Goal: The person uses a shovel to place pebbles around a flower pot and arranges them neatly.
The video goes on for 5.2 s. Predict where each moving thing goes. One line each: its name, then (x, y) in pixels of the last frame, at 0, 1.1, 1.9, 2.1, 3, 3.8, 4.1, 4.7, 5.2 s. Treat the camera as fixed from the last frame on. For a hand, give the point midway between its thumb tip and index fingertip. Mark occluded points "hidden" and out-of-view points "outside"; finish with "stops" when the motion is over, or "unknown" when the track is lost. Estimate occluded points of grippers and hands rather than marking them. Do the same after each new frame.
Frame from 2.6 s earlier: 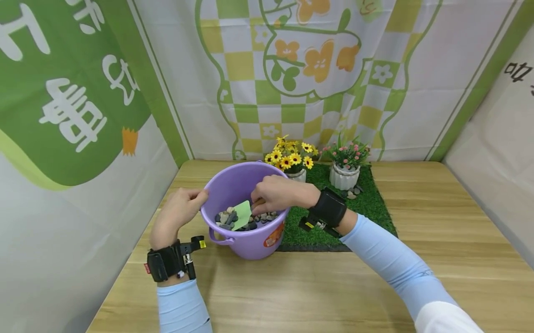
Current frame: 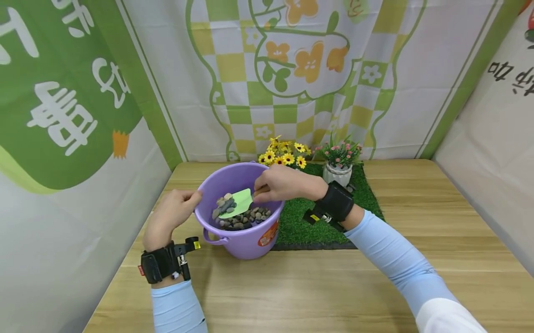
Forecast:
small light green shovel: (241, 202) (250, 191) (264, 179) (268, 177) (283, 169) (300, 165) (308, 166) (317, 166) (323, 168)
scoopful of pebbles: (227, 204) (234, 193) (248, 181) (251, 178) (266, 169) (283, 166) (291, 166) (300, 165) (306, 167)
right hand: (248, 200) (260, 191) (274, 181) (278, 179) (291, 171) (309, 169) (315, 169) (324, 171) (328, 171)

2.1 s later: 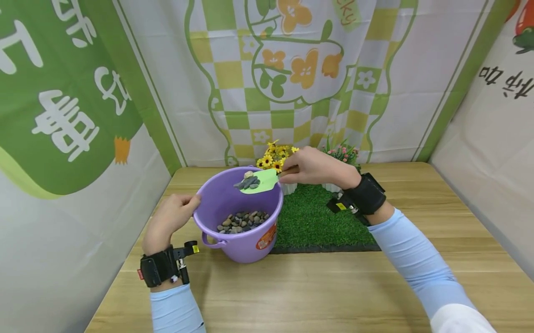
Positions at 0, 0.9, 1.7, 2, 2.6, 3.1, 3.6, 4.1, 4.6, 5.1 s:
small light green shovel: (265, 179) (280, 172) (297, 168) (304, 169) (313, 169) (319, 170) (322, 172) (328, 175) (329, 179) (329, 184)
scoopful of pebbles: (249, 181) (263, 173) (280, 169) (288, 169) (297, 168) (302, 170) (307, 171) (312, 173) (314, 177) (314, 182)
right hand: (275, 182) (288, 174) (305, 172) (311, 172) (320, 173) (324, 174) (328, 176) (333, 178) (333, 181) (332, 186)

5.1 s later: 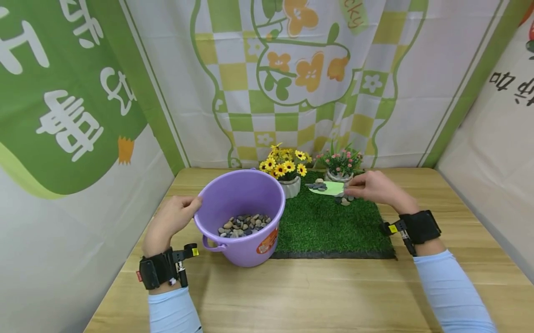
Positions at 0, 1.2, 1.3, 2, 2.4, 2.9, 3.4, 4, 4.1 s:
small light green shovel: (333, 189) (334, 196) (334, 197) (335, 197) (338, 200) (341, 202) (351, 201) (355, 198) (354, 198)
right hand: (336, 190) (337, 200) (337, 200) (339, 202) (343, 204) (345, 206) (356, 207) (361, 205) (361, 205)

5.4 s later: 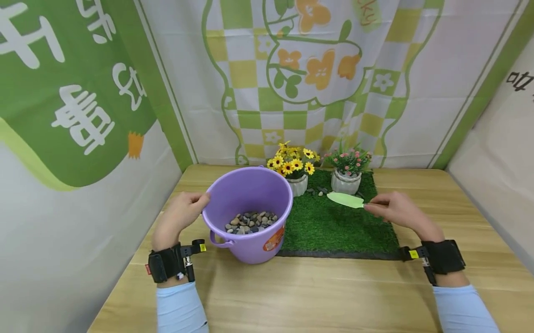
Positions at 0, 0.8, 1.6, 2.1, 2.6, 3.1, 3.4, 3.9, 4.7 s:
small light green shovel: (349, 200) (347, 192) (337, 178) (327, 172) (320, 170) (310, 166) (306, 166) (293, 169) (281, 178)
right hand: (356, 207) (356, 198) (348, 183) (338, 176) (333, 174) (323, 169) (319, 168) (306, 172) (295, 177)

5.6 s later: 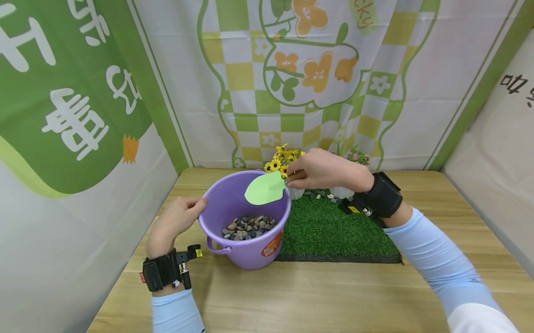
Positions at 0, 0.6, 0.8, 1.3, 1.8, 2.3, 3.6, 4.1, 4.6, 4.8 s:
small light green shovel: (268, 188) (259, 196) (257, 198) (252, 203) (248, 206) (249, 207) (254, 214) (259, 220) (257, 225) (257, 225)
right hand: (283, 185) (271, 192) (270, 193) (266, 198) (262, 201) (261, 200) (262, 203) (261, 206) (259, 215) (260, 215)

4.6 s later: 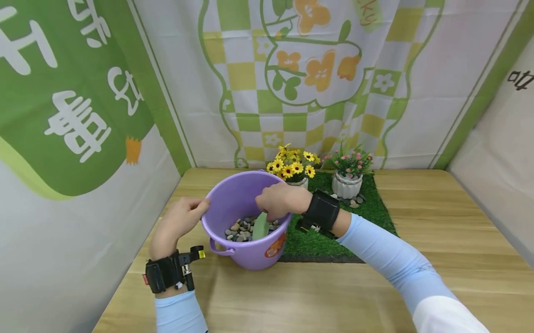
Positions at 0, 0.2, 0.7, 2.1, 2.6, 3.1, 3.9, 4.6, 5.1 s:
small light green shovel: (260, 226) (260, 226) (256, 228) (250, 230) (246, 229) (243, 225) (241, 218) (243, 209) (245, 206)
scoopful of pebbles: hidden hidden hidden hidden hidden (232, 231) (227, 224) (227, 213) (230, 210)
right hand: (262, 215) (263, 216) (260, 220) (255, 225) (252, 224) (250, 220) (250, 214) (253, 206) (255, 204)

